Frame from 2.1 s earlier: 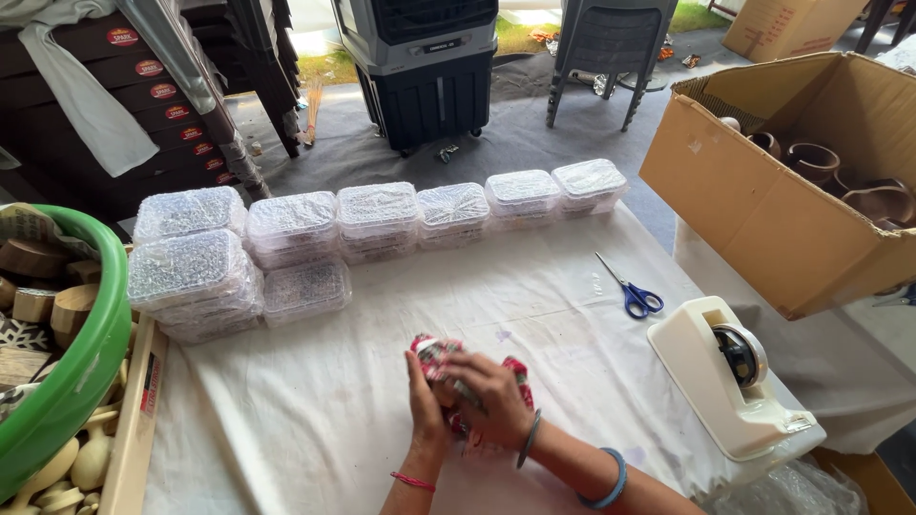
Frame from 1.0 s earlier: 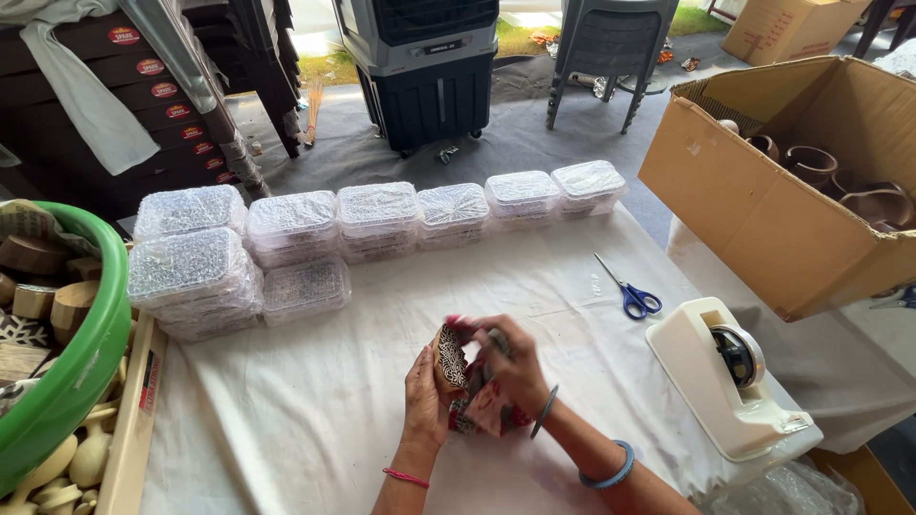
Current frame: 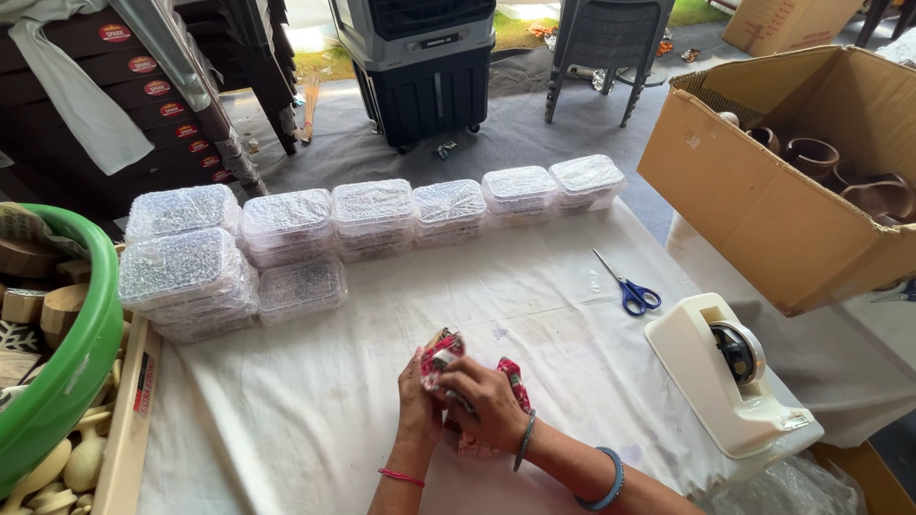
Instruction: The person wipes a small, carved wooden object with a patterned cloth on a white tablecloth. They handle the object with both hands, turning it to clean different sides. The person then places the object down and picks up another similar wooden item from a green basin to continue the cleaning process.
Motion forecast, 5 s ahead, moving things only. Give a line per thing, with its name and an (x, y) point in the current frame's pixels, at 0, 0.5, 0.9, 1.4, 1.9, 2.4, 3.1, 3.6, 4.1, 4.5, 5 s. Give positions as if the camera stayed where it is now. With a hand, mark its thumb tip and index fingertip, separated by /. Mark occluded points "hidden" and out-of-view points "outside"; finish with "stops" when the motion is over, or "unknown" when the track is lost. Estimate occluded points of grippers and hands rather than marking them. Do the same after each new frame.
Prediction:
red floral patterned cloth: (469, 383) (467, 383) (468, 376) (489, 383) (487, 404) (480, 407) (477, 389) (470, 382) (484, 381) (466, 379) (471, 383)
oval carved wooden printing block: (438, 355) (434, 350) (441, 373) (445, 361) (464, 382) (440, 349) (451, 334) (439, 331) (448, 333) (435, 328) (438, 329)
left hand: (418, 352)/(443, 345) (409, 351)/(435, 342) (423, 353)/(448, 348) (415, 344)/(447, 341) (450, 350)/(466, 342) (421, 344)/(422, 331) (461, 356)/(437, 323) (452, 353)/(428, 327) (440, 347)/(448, 335) (420, 346)/(441, 337) (434, 347)/(443, 340)
right hand: (447, 397)/(438, 383) (442, 405)/(436, 390) (453, 385)/(450, 369) (484, 325)/(482, 320) (467, 343)/(474, 345) (442, 381)/(447, 330) (475, 338)/(474, 309) (475, 353)/(462, 324) (495, 331)/(486, 306) (453, 372)/(438, 343) (477, 339)/(467, 319)

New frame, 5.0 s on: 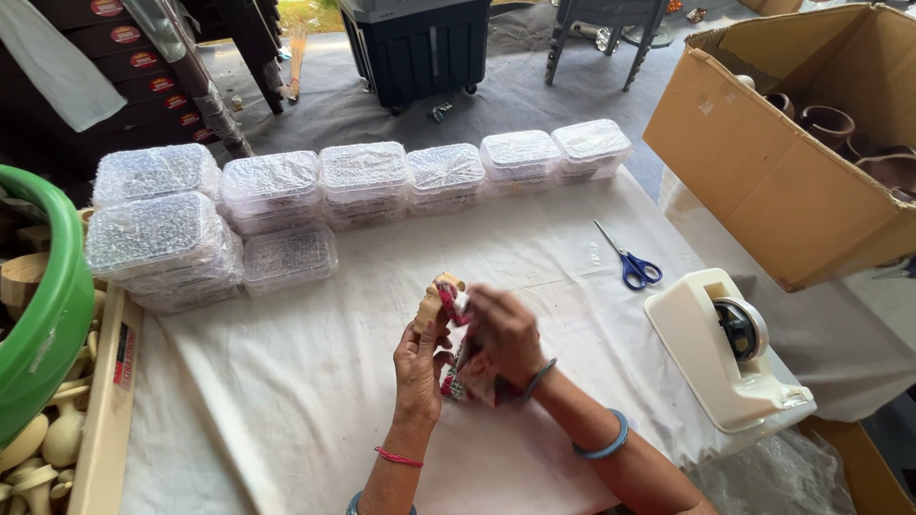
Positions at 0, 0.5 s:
left hand: (431, 323)/(440, 316) (454, 336)/(435, 307)

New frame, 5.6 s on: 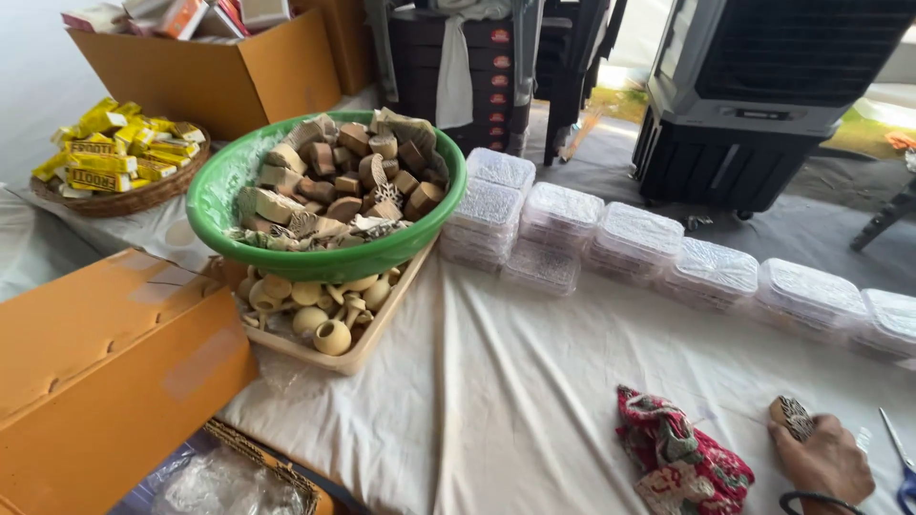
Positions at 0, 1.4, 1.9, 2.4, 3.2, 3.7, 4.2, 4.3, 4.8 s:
red floral patterned cloth: (681, 455) (613, 432) (603, 451) (617, 458) (681, 408) (669, 410) (658, 404) (657, 405) (644, 388)
oval carved wooden printing block: (790, 419) (814, 418) stops
round snowflake-carved wooden block: (384, 196) (350, 195) hidden hidden (643, 391) (648, 399) (645, 394) (644, 396) (621, 375)
right hand: (772, 424)/(818, 434) (625, 456)/(626, 412) (616, 463)/(616, 406) (625, 486)/(626, 422) (701, 378)/(720, 369) (674, 372)/(691, 384) (655, 393)/(673, 393) (652, 395)/(670, 394) (645, 411)/(650, 367)

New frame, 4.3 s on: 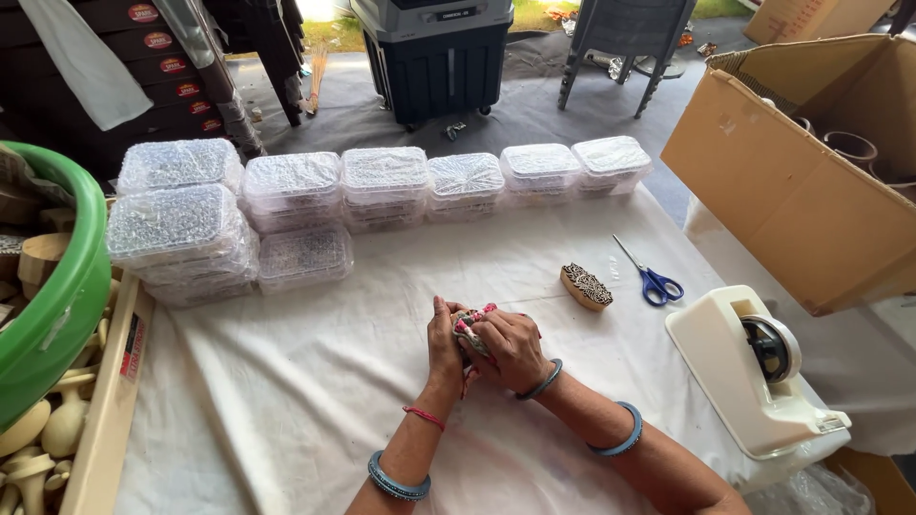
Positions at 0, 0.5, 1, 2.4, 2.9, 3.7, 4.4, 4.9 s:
red floral patterned cloth: (472, 335) (456, 325) (457, 332) (465, 331) (472, 336) (465, 334) (482, 334) (484, 334)
round snowflake-carved wooden block: (462, 325) (437, 317) (436, 314) (439, 317) (454, 329) (436, 319) (468, 317) (460, 304)
left hand: (433, 298)/(466, 314) (408, 297)/(447, 302) (411, 295)/(445, 313) (409, 292)/(442, 302) (425, 295)/(452, 313) (404, 295)/(432, 303) (466, 303)/(469, 285) (444, 296)/(443, 280)
right hand: (460, 339)/(474, 328) (462, 355)/(447, 312) (455, 363)/(449, 332) (465, 346)/(462, 316) (487, 336)/(469, 308) (465, 343)/(458, 324) (492, 325)/(479, 291) (491, 309)/(486, 284)

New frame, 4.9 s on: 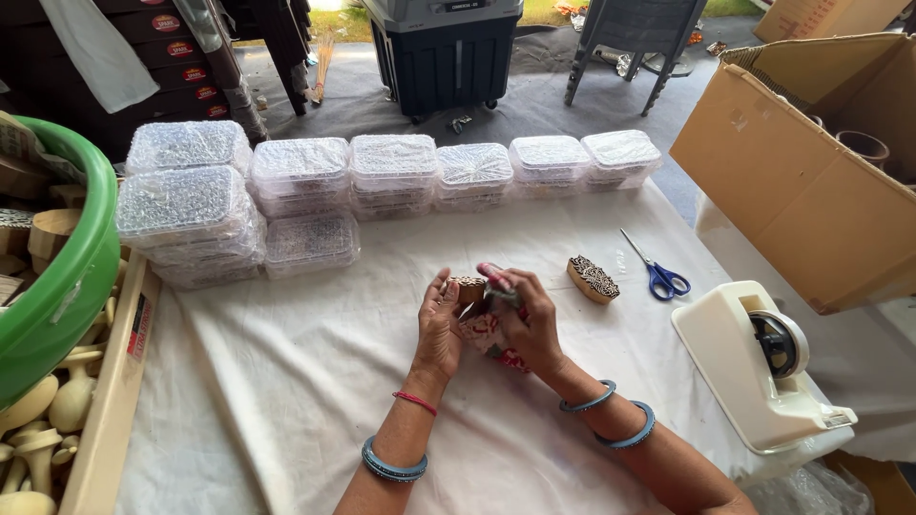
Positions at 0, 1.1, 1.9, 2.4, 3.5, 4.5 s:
red floral patterned cloth: (491, 323) (471, 309) (502, 317) (514, 331) (499, 339) (489, 322)
round snowflake-carved wooden block: (467, 293) (457, 314) (464, 281) (494, 300) (483, 295) (469, 315)
left hand: (452, 284)/(451, 269) (431, 281)/(466, 274) (477, 294)/(458, 270) (510, 317)/(492, 289) (489, 311)/(492, 284) (475, 313)/(471, 295)
right hand: (498, 299)/(494, 274) (482, 337)/(467, 312) (507, 289)/(504, 268) (507, 279)/(499, 277) (503, 295)/(498, 271) (488, 321)/(474, 296)

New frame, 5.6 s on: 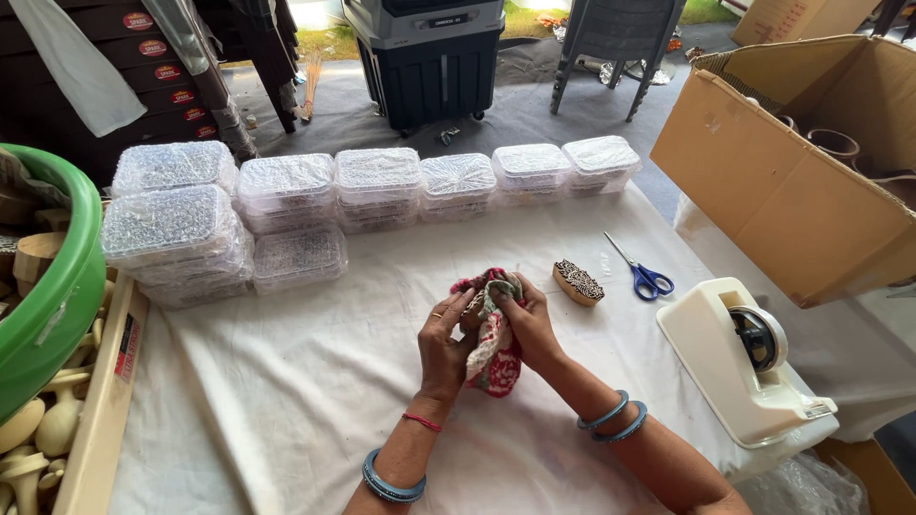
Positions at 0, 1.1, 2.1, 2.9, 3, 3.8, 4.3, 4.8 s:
round snowflake-carved wooden block: (474, 306) (464, 313) (473, 300) (454, 296) (457, 297) (455, 298) (456, 310) (464, 322)
left hand: (482, 326)/(471, 287) (487, 327)/(465, 291) (479, 322)/(468, 293) (443, 299)/(458, 301) (448, 301)/(461, 302) (441, 299)/(457, 293) (438, 303)/(460, 297) (452, 302)/(477, 295)
right hand: (496, 289)/(491, 280) (479, 313)/(476, 292) (498, 291)/(493, 282) (481, 307)/(479, 286) (479, 302)/(478, 280) (467, 317)/(467, 277) (461, 329)/(464, 280) (471, 329)/(462, 307)

